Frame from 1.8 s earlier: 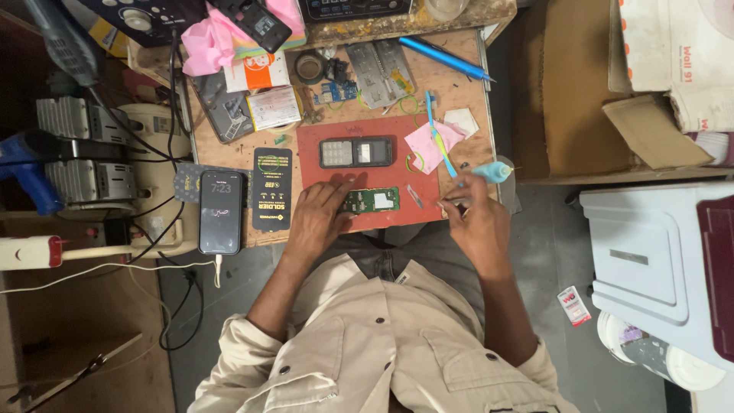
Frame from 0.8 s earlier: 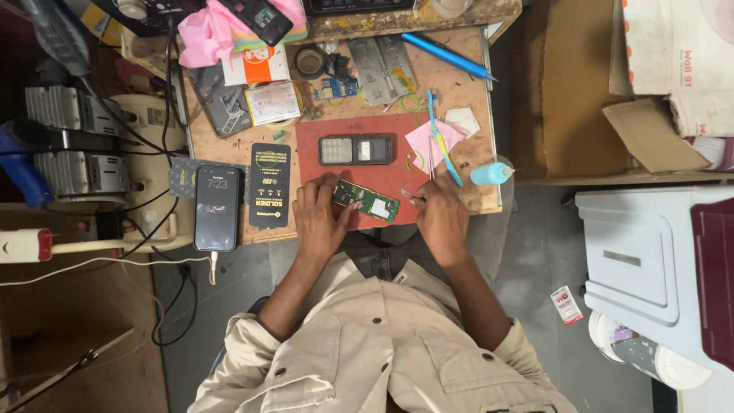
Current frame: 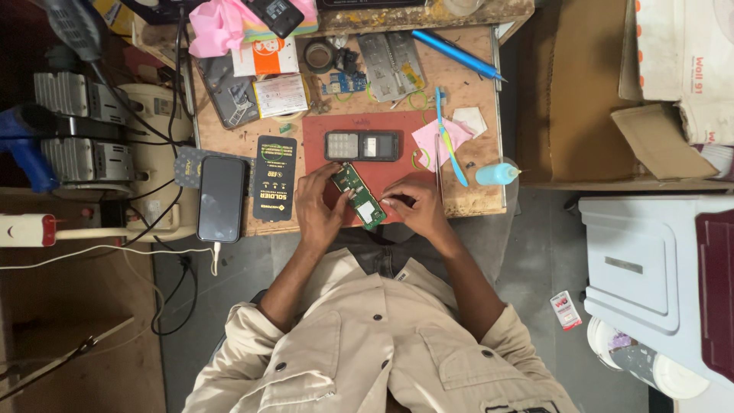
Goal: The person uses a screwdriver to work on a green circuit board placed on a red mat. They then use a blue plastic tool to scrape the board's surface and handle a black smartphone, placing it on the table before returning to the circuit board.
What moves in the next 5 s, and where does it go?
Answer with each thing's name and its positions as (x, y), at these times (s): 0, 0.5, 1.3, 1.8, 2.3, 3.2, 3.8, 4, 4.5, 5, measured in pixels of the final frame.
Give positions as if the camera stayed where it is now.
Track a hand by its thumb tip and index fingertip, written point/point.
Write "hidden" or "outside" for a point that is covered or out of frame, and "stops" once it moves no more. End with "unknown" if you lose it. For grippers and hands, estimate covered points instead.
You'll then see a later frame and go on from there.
blue and green toothbrush: (446, 139) (446, 139) (446, 139) (446, 139) (446, 139) (446, 139) (446, 139) (446, 139) (446, 153) (406, 208)
small metal scalpel blade: (388, 202) (386, 202) (384, 202) (384, 203) (382, 203) (383, 202) (417, 195) (419, 194) (424, 190) (424, 190)
left hand: (350, 193)/(337, 168) (350, 192)/(336, 167) (348, 191)/(336, 168) (348, 191)/(336, 168) (348, 191)/(336, 168) (349, 192)/(336, 168) (350, 196)/(337, 168) (358, 200)/(338, 170) (361, 206)/(342, 175) (362, 205)/(348, 176)
right hand: (386, 200)/(385, 194) (386, 201)/(385, 195) (383, 204)/(384, 198) (383, 203)/(384, 198) (382, 203)/(384, 197) (384, 204)/(386, 201) (413, 199)/(414, 184) (428, 187)/(437, 171) (450, 182)/(457, 156) (420, 232)/(411, 212)

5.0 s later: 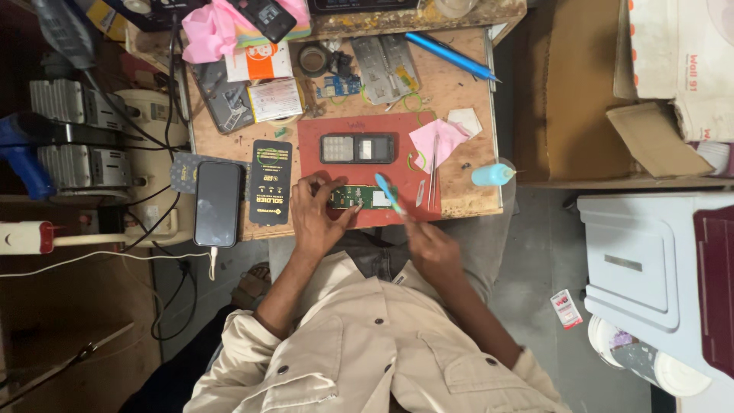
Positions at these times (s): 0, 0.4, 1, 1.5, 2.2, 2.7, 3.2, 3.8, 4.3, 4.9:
blue and green toothbrush: (400, 211) (406, 226) (404, 227) (409, 202) (404, 202) (398, 204) (392, 204) (411, 197) (433, 169) (444, 152)
left hand: (357, 209)/(342, 179) (358, 209)/(343, 181) (358, 209)/(339, 185) (335, 217)/(315, 191) (243, 208)/(193, 196) (246, 215)/(171, 201) (205, 228)/(199, 223) (261, 226)/(233, 207) (359, 215)/(348, 180) (357, 216)/(348, 185)
right hand: (415, 234)/(406, 214) (416, 245)/(409, 219) (411, 243)/(408, 219) (417, 223)/(415, 199) (413, 221)/(410, 199) (410, 225)/(405, 202) (406, 223)/(400, 200) (424, 217)/(421, 195) (434, 196)/(436, 169) (427, 200)/(428, 175)

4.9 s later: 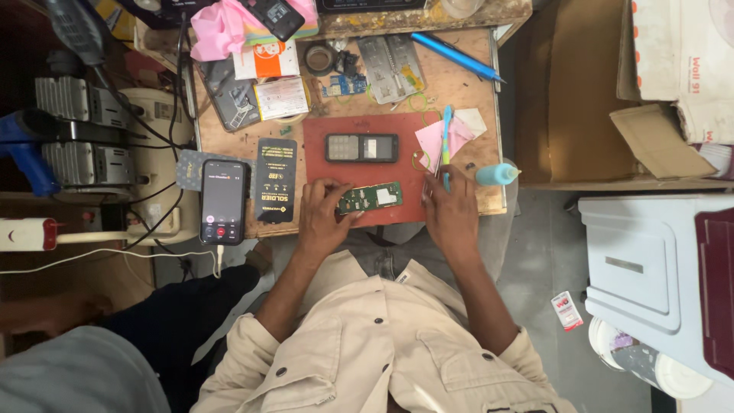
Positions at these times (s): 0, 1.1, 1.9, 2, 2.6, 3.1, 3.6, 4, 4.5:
green circuit board: (369, 198) (365, 201) (369, 202) (366, 197) (361, 188) stops
small metal scalpel blade: (425, 190) (422, 188) (419, 191) (417, 191) (386, 184) (388, 184) (396, 183) (393, 184) (389, 186)
left hand: (358, 216)/(350, 185) (315, 220)/(282, 186) (352, 215)/(344, 194) (350, 211)/(346, 187) (337, 181)/(348, 156) (339, 182)/(342, 158) (341, 183)/(343, 158) (349, 187)/(345, 159) (353, 190)/(346, 160)
right hand: (428, 200)/(429, 175) (421, 199)/(422, 176) (419, 195)/(417, 173) (418, 195)/(418, 173) (395, 183)/(391, 178) (392, 183)/(391, 180) (395, 182)/(392, 179) (393, 186)/(392, 180) (391, 191)/(389, 186)

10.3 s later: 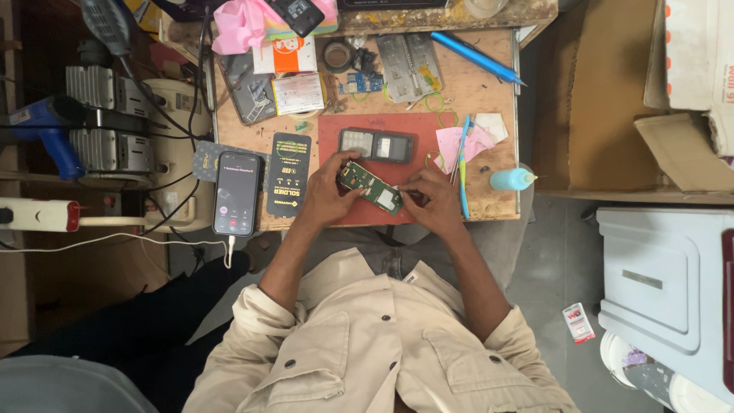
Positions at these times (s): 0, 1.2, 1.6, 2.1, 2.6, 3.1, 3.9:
green circuit board: (370, 187) (371, 188) (369, 189) (369, 188) (372, 190) (383, 202) (384, 203)
small metal scalpel blade: (398, 188) (402, 192) (399, 190) (399, 189) (400, 185) (413, 175) (414, 183)
left hand: (364, 192)/(357, 154) (364, 193)/(359, 155) (364, 193)/(359, 156) (368, 202)/(362, 159) (367, 204)/(363, 162) (372, 218)/(361, 188) (376, 219)/(364, 190)
right hand: (402, 194)/(402, 187) (402, 196)/(400, 189) (402, 197)/(399, 189) (401, 195)/(399, 187) (403, 189)/(401, 182) (421, 179)/(416, 167) (413, 181)/(412, 177)

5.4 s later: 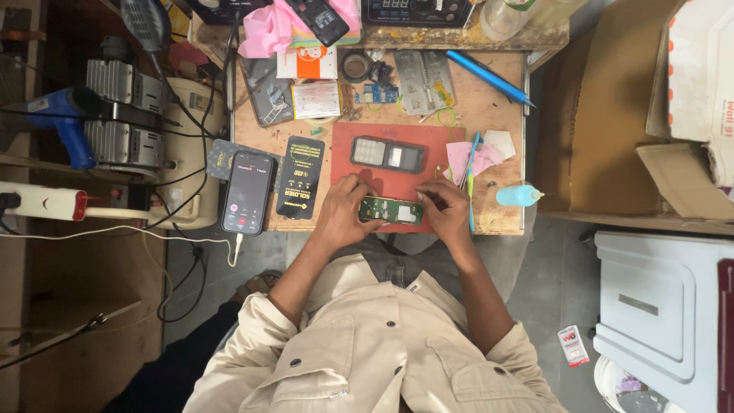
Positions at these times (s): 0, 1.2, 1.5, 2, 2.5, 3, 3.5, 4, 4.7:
left hand: (381, 227)/(372, 198) (382, 227)/(373, 198) (382, 225)/(372, 196) (370, 316)/(368, 301) (354, 342)/(353, 334) (355, 342)/(335, 336) (359, 340)/(339, 335) (356, 329)/(328, 333) (304, 264)/(340, 196)

